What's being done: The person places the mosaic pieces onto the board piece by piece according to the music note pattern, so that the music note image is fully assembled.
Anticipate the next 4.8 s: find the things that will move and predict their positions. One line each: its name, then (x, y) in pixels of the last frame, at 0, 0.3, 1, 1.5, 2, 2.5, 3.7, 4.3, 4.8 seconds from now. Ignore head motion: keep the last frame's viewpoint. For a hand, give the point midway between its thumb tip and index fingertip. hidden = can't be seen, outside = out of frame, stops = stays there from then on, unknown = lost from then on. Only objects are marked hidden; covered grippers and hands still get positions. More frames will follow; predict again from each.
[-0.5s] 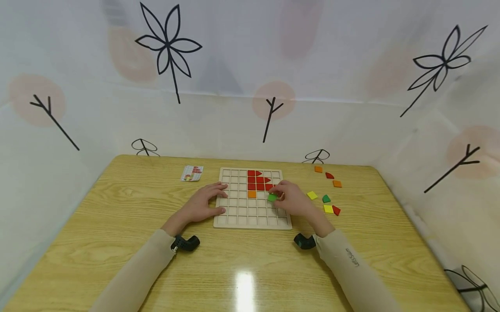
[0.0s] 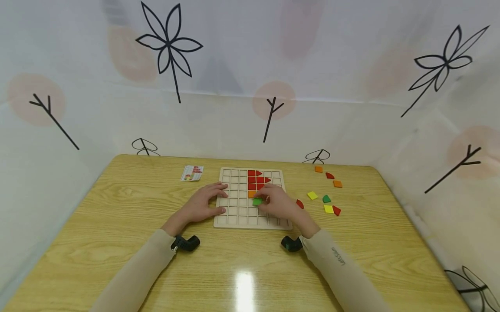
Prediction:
right hand: (263, 204) (260, 205) (259, 205) (258, 206) (258, 206) (258, 207) (303, 190) (341, 186) (347, 187)

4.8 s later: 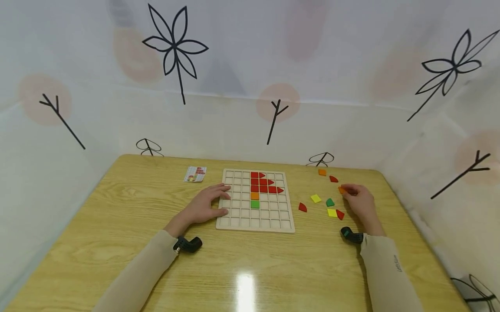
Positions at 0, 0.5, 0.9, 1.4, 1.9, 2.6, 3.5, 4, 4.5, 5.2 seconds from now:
orange square tile: (342, 190) (342, 190) (343, 190) (341, 190) (315, 187) (268, 206) (256, 213) stops
right hand: (351, 190) (351, 191) (351, 191) (348, 189) (320, 188) (273, 208) (261, 216) (260, 217) (260, 216) (267, 212)

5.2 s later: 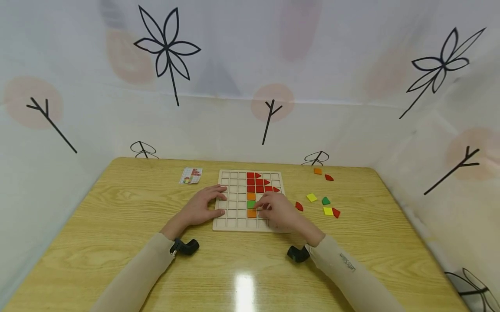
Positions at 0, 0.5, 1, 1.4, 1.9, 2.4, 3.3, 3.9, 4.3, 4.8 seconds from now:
red quarter-circle tile: (299, 206) (299, 206) (298, 207) (298, 206) (299, 206) (301, 207) (284, 212) (264, 218) (256, 223) (252, 223)
right hand: (263, 212) (294, 202) (305, 205) (304, 205) (304, 206) (305, 205) (291, 212) (274, 218) (265, 223) (259, 223)

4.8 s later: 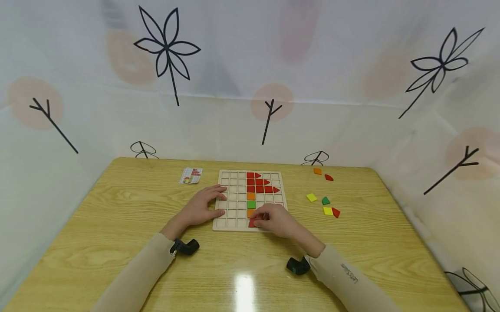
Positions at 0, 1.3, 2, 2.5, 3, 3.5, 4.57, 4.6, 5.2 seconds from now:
yellow square tile: (312, 198) (312, 198) (312, 198) (312, 198) (312, 198) (312, 198) (291, 201) (289, 202) (250, 219)
right hand: (259, 223) (258, 221) (281, 211) (319, 200) (323, 201) (318, 201) (297, 204) (295, 204) (256, 221)

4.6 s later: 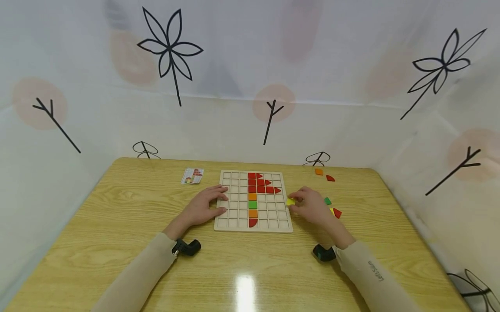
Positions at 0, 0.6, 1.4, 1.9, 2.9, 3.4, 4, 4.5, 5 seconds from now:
yellow square tile: (291, 202) (251, 219) (244, 223) stops
right hand: (296, 204) (257, 221) (249, 225) (249, 225) (248, 224) (248, 225) (274, 208) (331, 203) (337, 210)

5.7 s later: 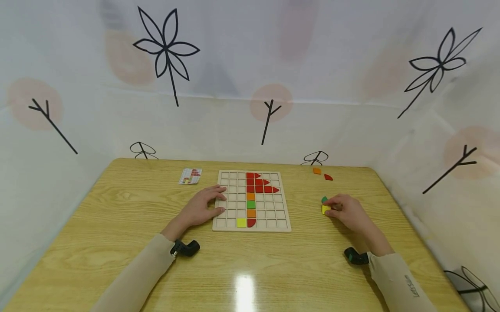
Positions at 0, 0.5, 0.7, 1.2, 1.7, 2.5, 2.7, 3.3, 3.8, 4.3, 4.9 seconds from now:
yellow square tile: (326, 210) (323, 208) (319, 207) (292, 210) (263, 209) (242, 214) stops
right hand: (332, 210) (329, 208) (326, 207) (299, 209) (271, 212) (251, 217) (250, 216) (250, 216) (271, 199) (312, 176) (321, 174)

